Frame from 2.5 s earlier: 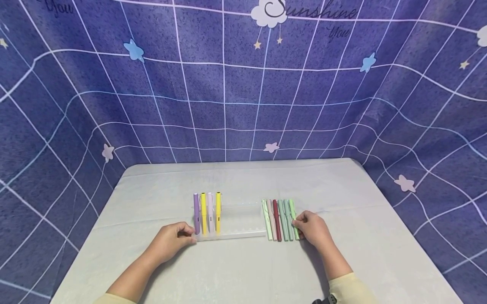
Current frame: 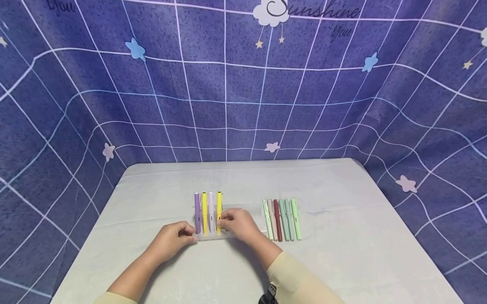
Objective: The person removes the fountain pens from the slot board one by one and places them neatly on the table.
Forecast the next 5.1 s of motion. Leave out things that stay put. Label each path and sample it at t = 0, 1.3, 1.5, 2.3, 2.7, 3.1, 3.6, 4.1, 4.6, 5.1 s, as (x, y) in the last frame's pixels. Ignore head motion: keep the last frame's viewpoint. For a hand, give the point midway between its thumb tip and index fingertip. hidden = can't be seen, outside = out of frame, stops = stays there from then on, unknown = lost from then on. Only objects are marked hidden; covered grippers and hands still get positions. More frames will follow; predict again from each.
yellow fountain pen: (219, 213) (227, 213) (232, 213) (248, 212) (254, 212) (262, 212) (274, 211) (281, 212) (290, 213) (301, 215)
right hand: (213, 222) (221, 222) (226, 221) (241, 220) (249, 220) (257, 218) (267, 216) (275, 218) (284, 217) (295, 219)

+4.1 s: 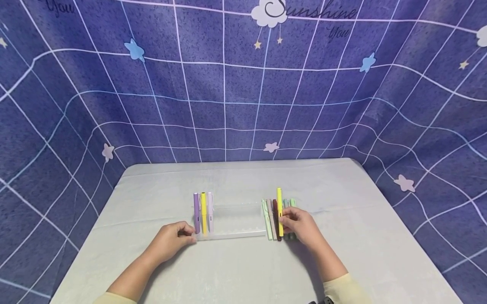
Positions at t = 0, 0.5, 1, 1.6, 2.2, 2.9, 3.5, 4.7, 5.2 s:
yellow fountain pen: (280, 212) (289, 212) (300, 215) (300, 219) stops
right hand: (274, 217) (283, 217) (294, 219) (296, 224) (296, 224) (283, 210) (237, 215) (205, 224) (206, 216)

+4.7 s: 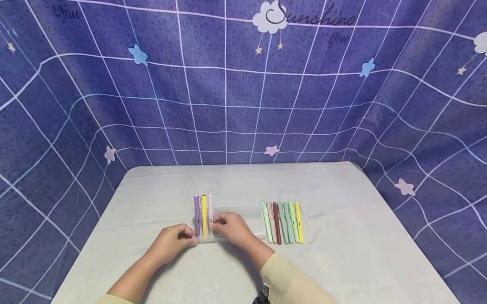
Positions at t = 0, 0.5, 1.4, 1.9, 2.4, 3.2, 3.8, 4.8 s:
pale lavender fountain pen: (211, 215) (213, 209) (217, 217) (223, 216) (232, 217) (250, 216) (265, 214) (305, 214)
right hand: (206, 226) (207, 218) (210, 225) (216, 226) (226, 225) (244, 225) (260, 221) (298, 219)

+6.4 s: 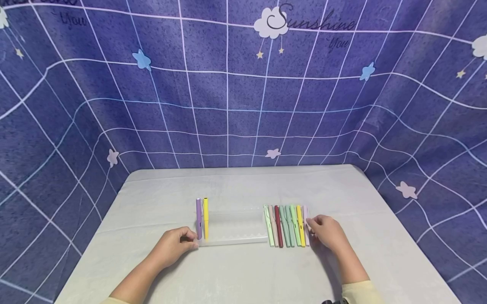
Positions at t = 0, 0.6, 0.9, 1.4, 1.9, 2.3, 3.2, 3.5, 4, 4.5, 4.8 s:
yellow fountain pen: (206, 218) (206, 218) (206, 218) (206, 218) (206, 218) (206, 219) (212, 219) (215, 221) (223, 218) (234, 218) (242, 217)
right hand: (304, 224) (270, 210) (243, 218) (208, 227) (200, 229) (201, 230) (204, 229) (208, 231) (216, 226) (227, 224) (236, 224)

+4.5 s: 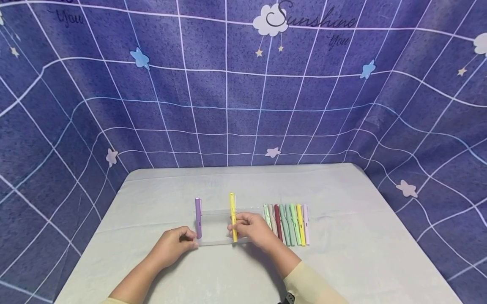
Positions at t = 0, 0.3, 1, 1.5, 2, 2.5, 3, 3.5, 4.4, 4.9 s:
yellow fountain pen: (234, 217) (242, 216) (261, 215) (277, 215) (299, 216) (317, 218) (313, 224) stops
right hand: (227, 224) (236, 223) (256, 221) (271, 220) (292, 221) (311, 221) (309, 228) stops

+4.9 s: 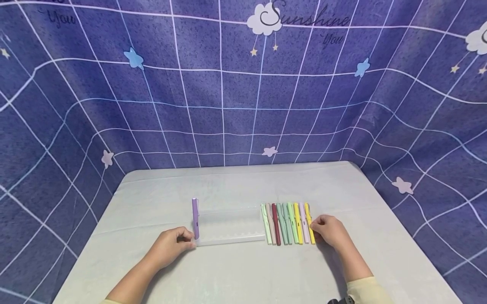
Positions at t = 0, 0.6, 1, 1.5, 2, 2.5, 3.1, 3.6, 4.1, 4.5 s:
purple fountain pen: (196, 218) (196, 218) (196, 218) (196, 218) (196, 218) (196, 219) (202, 220) (216, 218) (228, 217) (239, 215)
right hand: (308, 226) (278, 201) (243, 212) (208, 223) (192, 226) (190, 229) (196, 226) (209, 224) (222, 224) (233, 223)

